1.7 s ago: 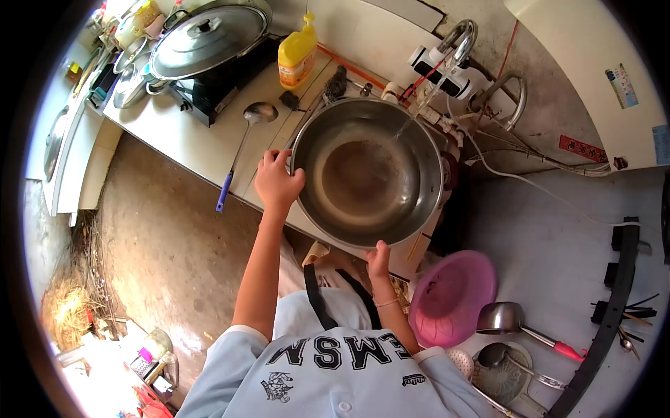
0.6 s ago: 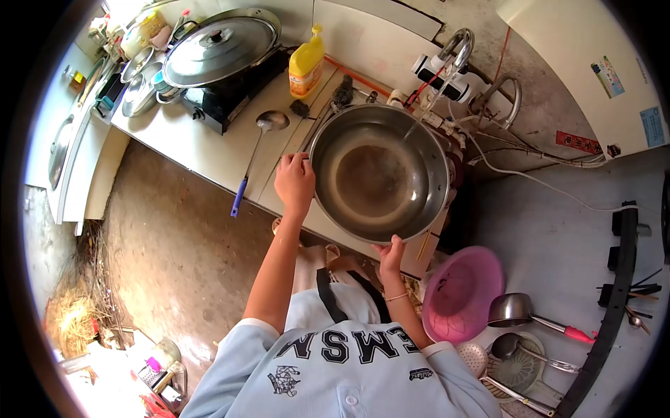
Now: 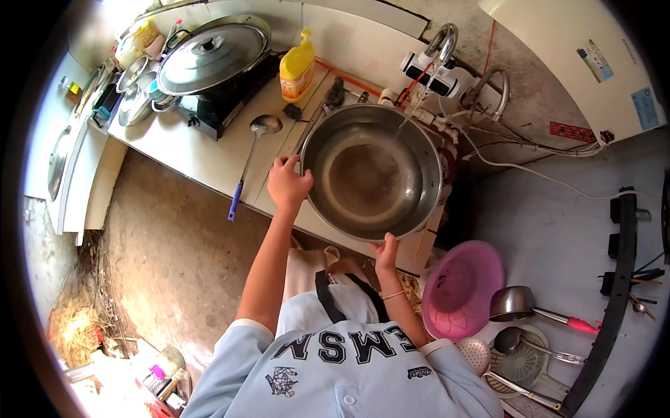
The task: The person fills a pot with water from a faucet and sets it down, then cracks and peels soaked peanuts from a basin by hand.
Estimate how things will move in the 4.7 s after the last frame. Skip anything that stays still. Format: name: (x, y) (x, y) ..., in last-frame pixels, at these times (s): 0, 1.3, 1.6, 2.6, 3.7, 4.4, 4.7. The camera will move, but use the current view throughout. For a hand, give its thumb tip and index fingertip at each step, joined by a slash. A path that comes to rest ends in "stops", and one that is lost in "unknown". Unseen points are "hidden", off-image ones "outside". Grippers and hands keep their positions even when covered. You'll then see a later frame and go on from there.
left hand: (304, 168)/(297, 158) (300, 174)/(295, 163) (300, 174)/(294, 163) (298, 175)/(292, 169) (298, 173)/(291, 178) stops
right hand: (385, 234)/(393, 223) (452, 84)/(451, 77) (458, 67)/(461, 59) (451, 86)/(458, 64) (446, 88)/(457, 65) (441, 86)/(457, 65) (441, 87)/(457, 66)

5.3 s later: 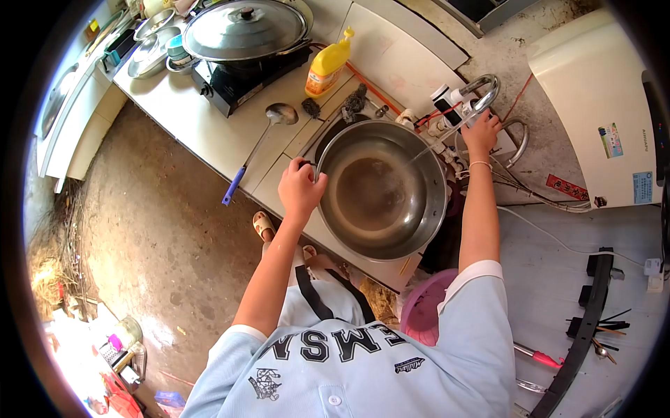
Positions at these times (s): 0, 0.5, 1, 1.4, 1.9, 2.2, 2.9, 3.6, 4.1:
large steel pot with purple handles: (381, 189) (381, 189) (380, 189) (380, 190) (379, 190) (378, 191) (380, 191) (380, 190) (341, 187)
left hand: (320, 175)/(309, 181) (319, 175)/(308, 182) (318, 176)/(307, 183) (317, 176)/(306, 183) (317, 177)/(306, 184) (317, 177)/(305, 184) (317, 178)/(306, 185) (317, 180)/(305, 178) (267, 177)/(254, 166)
right hand: (467, 125)/(487, 111) (465, 123)/(487, 110) (464, 123)/(486, 109) (463, 123)/(487, 110) (463, 124)/(486, 112) (465, 125)/(486, 112) (467, 98)/(464, 103) (456, 192)/(451, 199) (434, 187)/(426, 191)

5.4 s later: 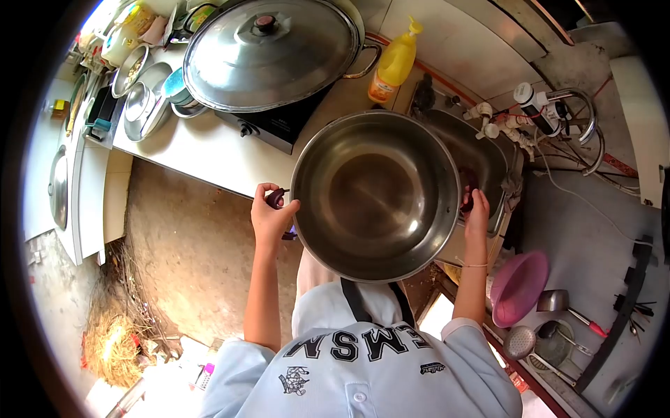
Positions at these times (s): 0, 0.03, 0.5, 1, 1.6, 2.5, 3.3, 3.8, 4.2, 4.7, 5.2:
large steel pot with purple handles: (376, 195) (376, 196) (350, 136) stops
steel basin of soaked peanuts: hidden hidden hidden (128, 73) (128, 73) (124, 76) (63, 123) (87, 144) (148, 182) (220, 148) (223, 133)
left hand: (294, 203)/(279, 193) (294, 203)/(279, 193) (260, 247)/(258, 241) (274, 329)/(275, 332) (150, 272)/(156, 274) (96, 186)/(98, 186) (48, 139)/(56, 131) (60, 150)/(66, 145) (130, 165)/(131, 164) (193, 135)/(191, 138) (219, 126)/(225, 112)
right hand: (476, 188)/(467, 189) (476, 189)/(468, 189) (487, 207)/(488, 199) (370, 219)/(366, 214) (136, 180)/(137, 176) (128, 77)/(132, 75) (57, 145)/(62, 138) (71, 188)/(79, 180) (155, 222)/(159, 218) (232, 176)/(236, 174) (244, 151)/(248, 154)

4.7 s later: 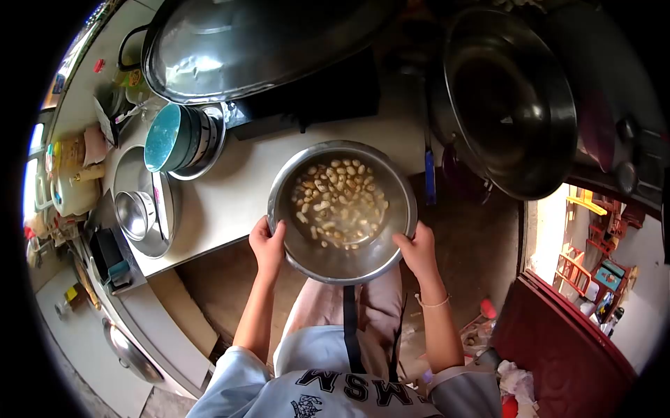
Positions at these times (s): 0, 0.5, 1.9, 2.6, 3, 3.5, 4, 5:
steel basin of soaked peanuts: (342, 212) (332, 192) stops
handful of peanuts in shells: hidden hidden (327, 177) (303, 180) (297, 180) (304, 185) hidden hidden
left hand: (281, 221)/(280, 228) (322, 186)/(319, 160) (311, 164)/(325, 174) (265, 179)/(266, 157) (260, 182)/(256, 151) (278, 179)/(289, 152) (318, 179)/(321, 174) (322, 176)/(320, 174)
right hand: (397, 236)/(398, 230) (391, 196)/(394, 195) (330, 163)/(328, 175) (354, 158)/(331, 150) (349, 162)/(328, 147) (321, 184)/(316, 167) (329, 175)/(327, 172) (333, 174)/(324, 165)

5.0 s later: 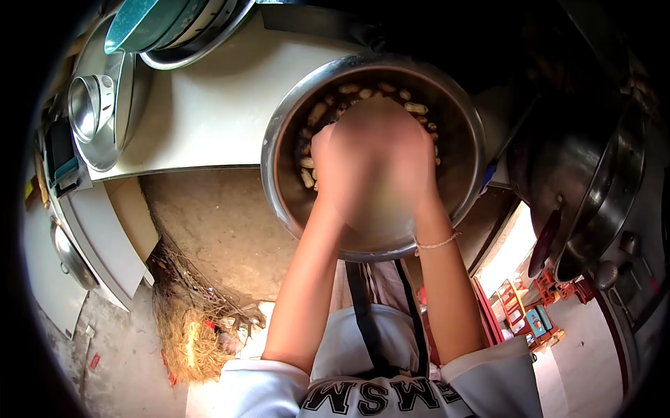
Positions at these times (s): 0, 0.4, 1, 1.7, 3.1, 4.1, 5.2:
single peanut in shell: (373, 130) (372, 128) (368, 126) (385, 130) (372, 123) (371, 124) (388, 149)
left hand: (374, 134)/(369, 128) (370, 126)/(371, 127) (353, 111)/(368, 120) (381, 130)/(379, 123) (367, 122)/(365, 120) (365, 122)/(366, 117) (374, 148)/(373, 131)
right hand: (388, 137)/(381, 118) (382, 126)/(378, 117) (378, 130)/(379, 120) (393, 112)/(380, 126) (378, 119)/(372, 126) (375, 122)/(369, 119) (392, 165)/(391, 130)

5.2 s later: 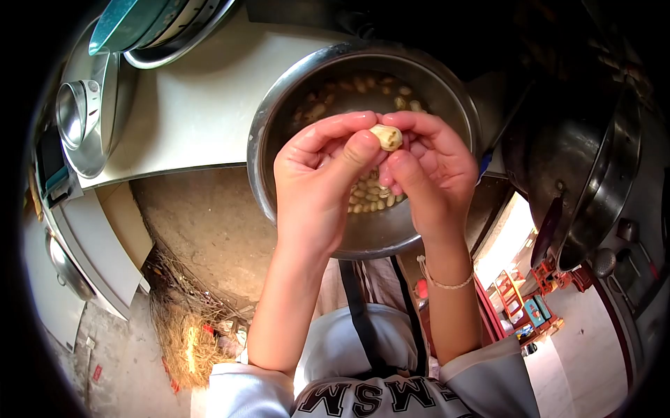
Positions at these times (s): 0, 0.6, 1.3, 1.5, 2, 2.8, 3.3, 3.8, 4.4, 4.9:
single peanut in shell: (385, 137) (400, 147) (389, 144) (388, 143) (383, 149) (380, 156) (359, 148) (358, 151) (355, 133) (377, 118)
left hand: (370, 136)/(368, 118) (388, 151)/(388, 128) (368, 132)/(371, 126) (369, 131)/(371, 121) (373, 155)/(375, 143) (369, 163)/(368, 149) (348, 153)/(343, 143) (342, 148)/(342, 142) (358, 132)/(353, 127) (371, 116)/(373, 108)
right hand: (391, 153)/(387, 116) (396, 148)/(399, 139) (416, 130)/(395, 130) (409, 133)/(397, 127) (388, 152)/(397, 150) (377, 154)/(373, 141) (368, 156)/(347, 138) (369, 158)/(346, 142) (370, 126)/(359, 142) (378, 132)/(382, 121)

